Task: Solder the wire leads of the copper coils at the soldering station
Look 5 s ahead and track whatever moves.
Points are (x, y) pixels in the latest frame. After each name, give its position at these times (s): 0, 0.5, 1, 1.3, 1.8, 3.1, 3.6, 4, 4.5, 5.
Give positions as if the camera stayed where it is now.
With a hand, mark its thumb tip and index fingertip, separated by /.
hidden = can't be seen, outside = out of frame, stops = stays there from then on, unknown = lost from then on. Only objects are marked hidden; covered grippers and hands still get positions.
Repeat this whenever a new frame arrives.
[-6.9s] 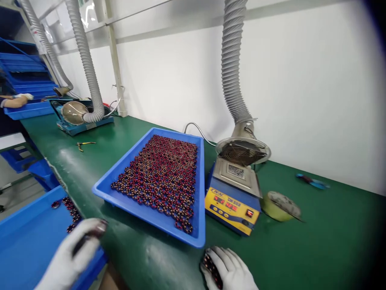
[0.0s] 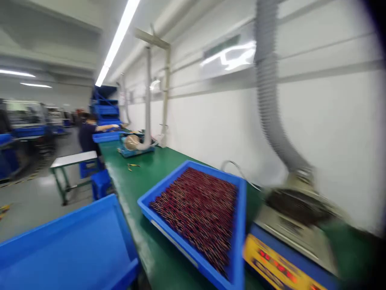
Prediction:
red and copper wound ring coil: hidden hidden outside (357, 288) (352, 287) (340, 281) (321, 275) (319, 272) (323, 274) (335, 274)

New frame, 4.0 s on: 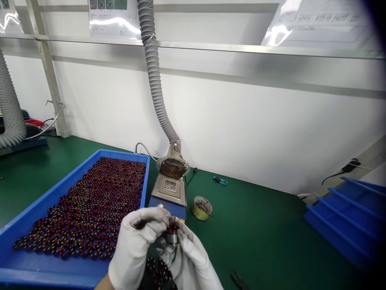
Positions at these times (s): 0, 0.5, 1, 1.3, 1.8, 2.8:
red and copper wound ring coil: (172, 234) (174, 232) (178, 229) (173, 236) (177, 234) (171, 238)
left hand: (163, 222)/(163, 219) (156, 214)/(160, 212) (160, 224)/(167, 214) (176, 241)/(183, 228) (167, 236)/(173, 231) (176, 222)/(181, 218)
right hand: (176, 230)/(173, 221) (182, 232)/(175, 219) (185, 228)/(179, 221) (182, 233)/(178, 223) (182, 233)/(175, 219) (170, 244)/(175, 241)

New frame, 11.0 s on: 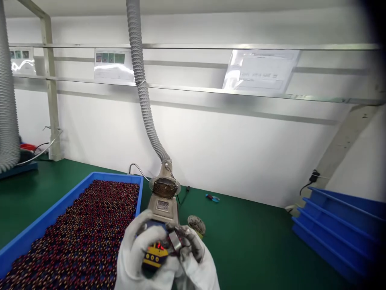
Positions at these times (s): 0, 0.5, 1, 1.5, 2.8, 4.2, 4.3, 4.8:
red and copper wound ring coil: (176, 241) (162, 246) (161, 240) (160, 238) (157, 242) (156, 244) (150, 251) (154, 246)
left hand: (161, 249)/(158, 231) (157, 251)/(164, 234) (155, 244)/(162, 230) (152, 238)/(158, 236) (152, 242)/(156, 240) (145, 229)/(150, 221) (152, 235)/(157, 234) (143, 235)/(148, 232)
right hand: (179, 249)/(174, 230) (160, 253)/(164, 236) (170, 234)/(172, 224) (167, 238)/(167, 233) (165, 243)/(162, 227) (151, 248)/(161, 240) (150, 250)/(153, 246) (154, 250)/(157, 245)

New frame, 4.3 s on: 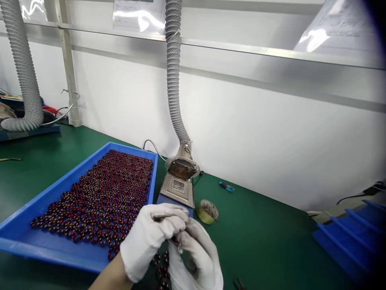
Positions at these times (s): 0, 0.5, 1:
left hand: (181, 221)/(185, 221) (169, 218)/(175, 217) (177, 212)/(176, 204)

